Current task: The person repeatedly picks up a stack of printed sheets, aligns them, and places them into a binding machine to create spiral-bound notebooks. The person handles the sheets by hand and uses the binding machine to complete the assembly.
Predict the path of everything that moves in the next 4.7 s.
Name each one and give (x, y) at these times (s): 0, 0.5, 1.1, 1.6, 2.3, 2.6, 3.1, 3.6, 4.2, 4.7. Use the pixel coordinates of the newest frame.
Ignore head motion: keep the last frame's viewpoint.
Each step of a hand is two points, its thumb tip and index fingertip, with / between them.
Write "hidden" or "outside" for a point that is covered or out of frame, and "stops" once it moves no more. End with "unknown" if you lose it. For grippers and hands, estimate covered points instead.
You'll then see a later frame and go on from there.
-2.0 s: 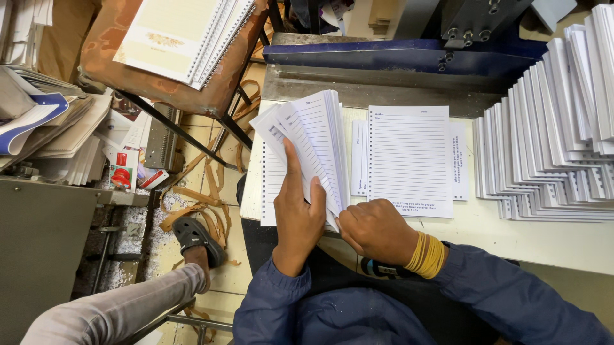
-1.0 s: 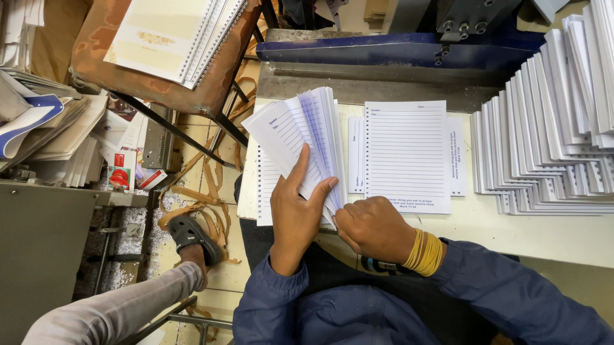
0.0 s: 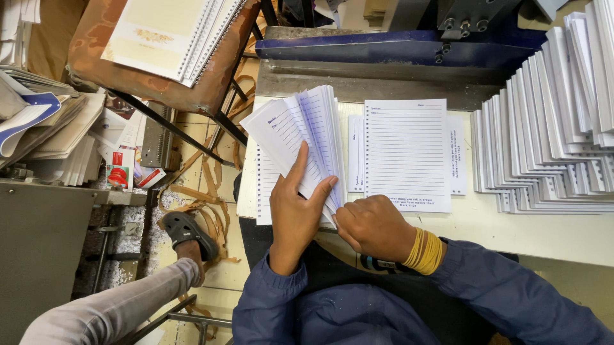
left hand: (337, 180)/(303, 146) (324, 166)/(295, 127) (339, 174)/(301, 144) (335, 174)/(301, 144) (340, 176)/(302, 144) (339, 177)/(301, 145) (322, 171)/(282, 134) (338, 180)/(303, 149) (335, 176)/(302, 144) (320, 170)/(289, 130)

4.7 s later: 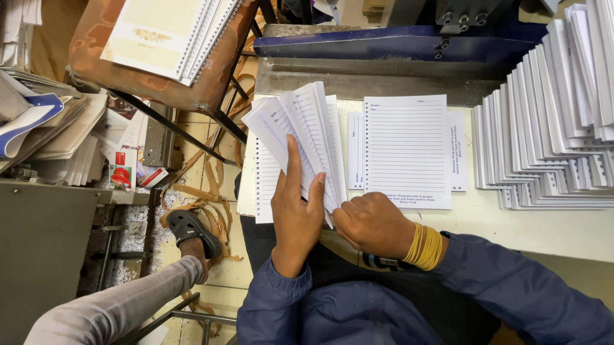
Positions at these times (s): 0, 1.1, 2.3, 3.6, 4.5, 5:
batch of lined punched sheets: (297, 140) (294, 139) (294, 139) (444, 234) (445, 237) (448, 232)
left hand: (320, 169)/(288, 129) (333, 177)/(303, 145) (335, 176)/(301, 143) (389, 235)/(401, 230) (387, 245)/(399, 236) (386, 249)/(398, 235)
right hand: (330, 220)/(351, 224) (331, 221)/(351, 224) (331, 222)/(351, 225) (444, 242)/(450, 220) (440, 242)/(435, 225) (441, 237)/(440, 221)

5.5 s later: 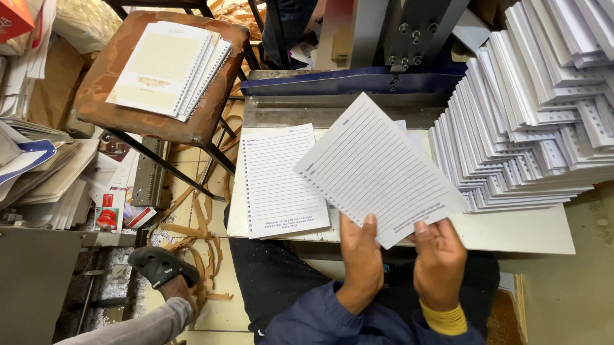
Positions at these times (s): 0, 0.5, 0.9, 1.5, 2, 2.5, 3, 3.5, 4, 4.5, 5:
batch of lined punched sheets: (378, 171) (392, 158) (379, 156) (375, 162) stops
batch of lined punched sheets: (284, 182) (284, 182) (284, 182) (284, 182) (282, 175) (285, 169) (287, 167) (281, 165) stops
left hand: (372, 214)/(354, 188) (368, 236)/(376, 224) (358, 241)/(363, 225) (285, 209)/(296, 200) (280, 189)/(289, 187) (312, 193)/(291, 189) (310, 191)/(289, 189) (312, 188)/(295, 185) (311, 186)/(278, 160) (291, 191)/(277, 160) (312, 195)/(279, 167)
right hand: (421, 222)/(414, 220) (445, 161)/(431, 153) (433, 147)/(430, 142) (326, 217)/(353, 230) (319, 223)/(334, 233) (315, 227)/(328, 231) stops

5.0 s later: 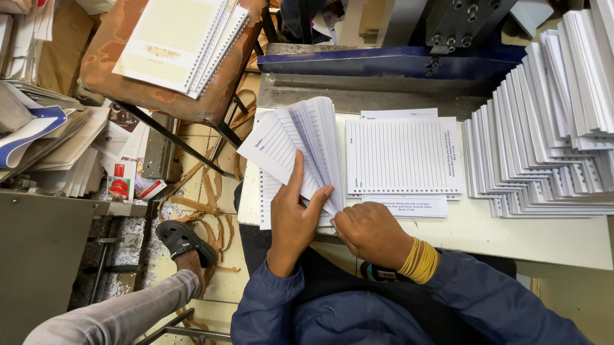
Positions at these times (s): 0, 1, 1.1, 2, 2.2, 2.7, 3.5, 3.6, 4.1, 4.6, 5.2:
left hand: (332, 190)/(297, 156) (329, 190)/(298, 158) (329, 190)/(298, 157) (333, 190)/(300, 156) (344, 190)/(298, 153) (343, 189)/(296, 154) (335, 189)/(284, 153) (337, 188)/(284, 150) (332, 187)/(285, 149) (344, 183)/(303, 151) (339, 185)/(294, 153)

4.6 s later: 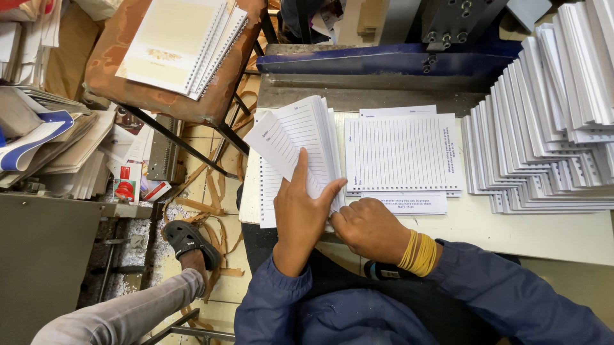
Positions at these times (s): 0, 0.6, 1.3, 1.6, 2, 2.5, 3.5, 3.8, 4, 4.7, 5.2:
left hand: (342, 179)/(301, 149) (336, 182)/(293, 151) (340, 188)/(299, 158) (337, 187)/(298, 155) (336, 186)/(296, 155) (322, 174)/(291, 135) (334, 183)/(297, 154) (310, 183)/(300, 145) (345, 181)/(304, 150) (341, 183)/(301, 151) (339, 182)/(299, 150)

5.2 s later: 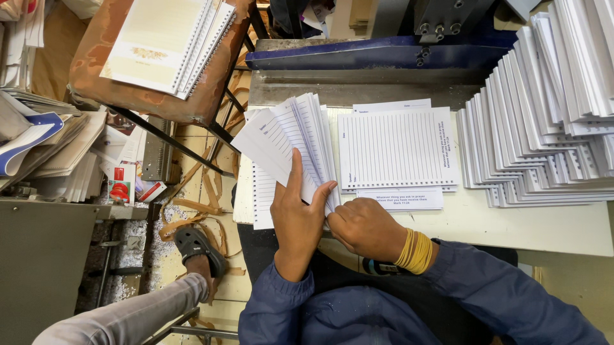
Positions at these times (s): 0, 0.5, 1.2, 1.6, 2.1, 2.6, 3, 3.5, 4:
left hand: (333, 181)/(292, 149) (332, 180)/(292, 148) (330, 184)/(291, 153) (316, 184)/(283, 152) (335, 179)/(299, 153) (332, 178)/(294, 153) (328, 180)/(292, 153) (326, 180)/(292, 151) (312, 186)/(281, 149)

